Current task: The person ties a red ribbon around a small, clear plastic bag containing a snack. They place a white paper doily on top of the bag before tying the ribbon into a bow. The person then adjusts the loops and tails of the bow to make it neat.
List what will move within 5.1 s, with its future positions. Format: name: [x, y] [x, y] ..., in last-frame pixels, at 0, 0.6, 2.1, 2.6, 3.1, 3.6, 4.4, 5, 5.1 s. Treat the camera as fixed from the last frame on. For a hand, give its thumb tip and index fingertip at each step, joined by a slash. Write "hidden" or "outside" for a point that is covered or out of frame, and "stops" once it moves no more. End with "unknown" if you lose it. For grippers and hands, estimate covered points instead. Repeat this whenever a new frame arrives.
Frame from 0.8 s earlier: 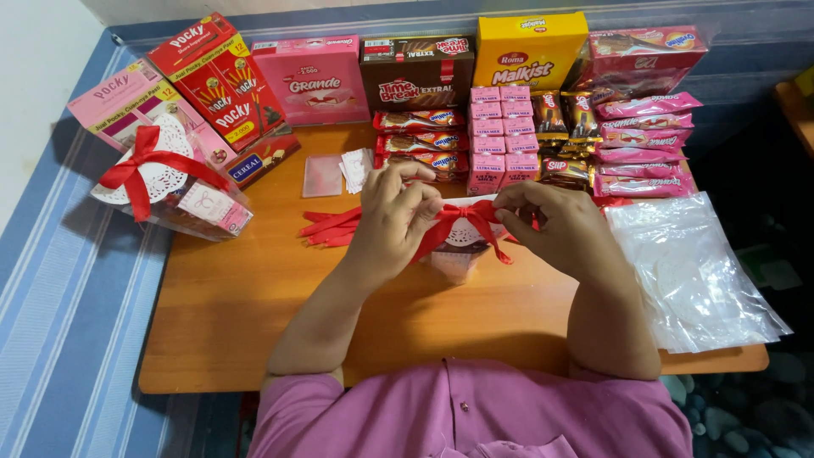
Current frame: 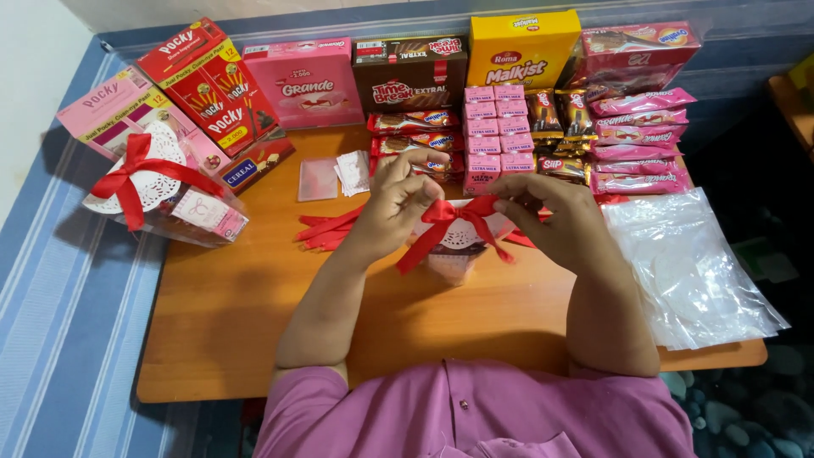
clear snack gift bag with white doily and red bow: [458, 237] [455, 237] [457, 237] [456, 237] [455, 237] [453, 235] [455, 222] [378, 219] [349, 218]
left hand: [436, 192]/[437, 211] [425, 194]/[434, 211] [410, 239]/[427, 221] [395, 233]/[412, 222] [405, 234]/[415, 212] [303, 162]/[295, 133] [437, 262]/[423, 242] [366, 265]/[348, 252] [340, 272]/[319, 261]
right hand: [499, 203]/[489, 187] [498, 222]/[493, 189] [517, 221]/[501, 203] [528, 217]/[512, 199] [515, 220]/[504, 198] [599, 142]/[626, 91] [465, 262]/[475, 228] [397, 260]/[409, 231] [377, 261]/[386, 229]

